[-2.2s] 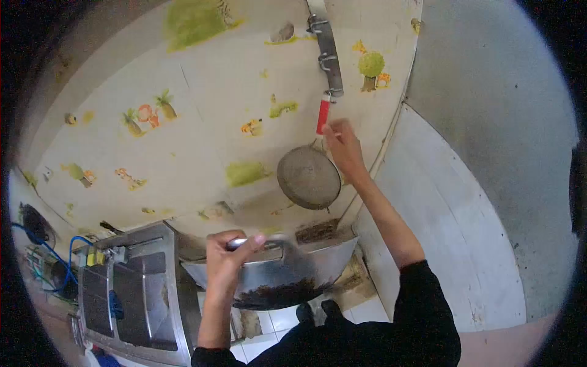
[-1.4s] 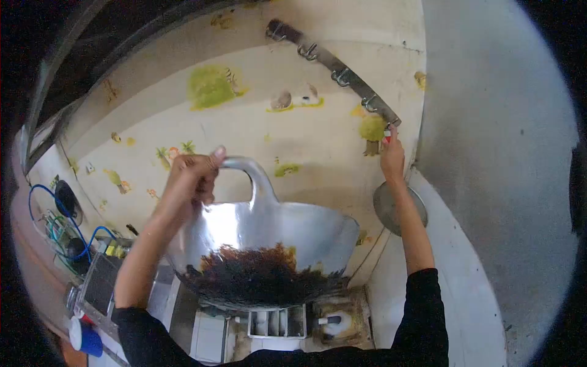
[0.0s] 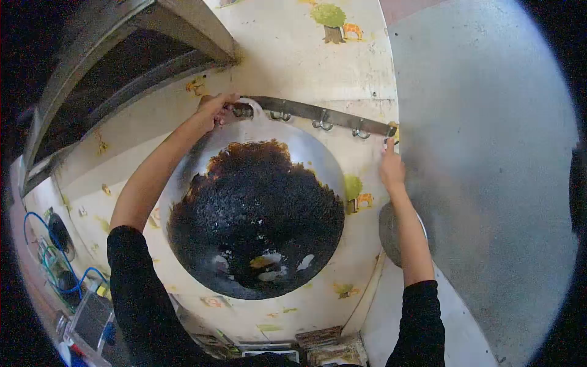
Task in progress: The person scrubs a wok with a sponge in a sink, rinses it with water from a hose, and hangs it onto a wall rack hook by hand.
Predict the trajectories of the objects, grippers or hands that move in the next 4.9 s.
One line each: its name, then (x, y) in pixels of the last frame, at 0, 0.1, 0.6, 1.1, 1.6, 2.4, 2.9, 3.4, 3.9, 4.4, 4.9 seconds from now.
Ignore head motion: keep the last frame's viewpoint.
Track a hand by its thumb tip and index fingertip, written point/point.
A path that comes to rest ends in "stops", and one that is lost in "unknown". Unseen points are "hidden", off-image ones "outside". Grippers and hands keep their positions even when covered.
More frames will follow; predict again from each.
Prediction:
large metal wok with burnt bottom: (254, 204) (253, 204) (258, 207) (260, 213) (256, 214) (255, 217) (247, 216) (254, 218) (255, 219) (252, 219) (259, 221)
mesh strainer with red handle: (402, 231) (404, 229) (403, 223) (403, 216) (393, 216) (391, 188) (372, 150) (354, 140) (373, 145) (362, 140) (337, 137)
metal hook rack strip: (318, 115) (318, 112) (321, 111) (319, 107) (318, 107) (311, 87) (301, 71) (295, 62) (293, 64) (296, 61) (265, 93)
left hand: (238, 95)/(229, 105) (239, 95)/(232, 104) (248, 100)/(240, 108) (236, 91)/(233, 118) (235, 96)/(235, 117) (243, 119)/(244, 129) (244, 124)/(244, 135) (249, 125)/(238, 126) (244, 128)/(239, 127) (242, 129)/(239, 127) (238, 132)/(239, 137)
right hand: (382, 152)/(388, 138) (384, 146)/(390, 133) (385, 141)/(391, 128) (385, 134)/(391, 121) (386, 132)/(394, 121) (379, 77)/(387, 64) (351, 30)/(364, 21) (333, 14)/outside (342, 20)/(350, 6) (339, 17)/outside (318, 17)/outside

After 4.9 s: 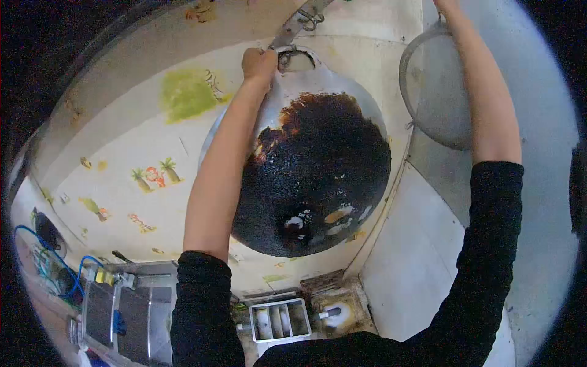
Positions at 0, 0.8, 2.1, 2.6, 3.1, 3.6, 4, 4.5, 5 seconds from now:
large metal wok with burnt bottom: (301, 162) (313, 160) (308, 160) (309, 160) (307, 161) (303, 160) stops
mesh strainer with red handle: (444, 87) (463, 93) (459, 100) (457, 100) (486, 88) (511, 92) (456, 93) (447, 125) (446, 148)
metal hook rack strip: (307, 13) outside outside outside outside outside outside (366, 3) outside
left hand: (270, 55)/(270, 61) (283, 52)/(271, 50) (280, 53)/(269, 52) (280, 53)/(271, 51) (283, 53)/(272, 52) (284, 53)/(271, 52) (282, 53)/(269, 53) (277, 54)/(265, 55) (276, 57)/(264, 59)

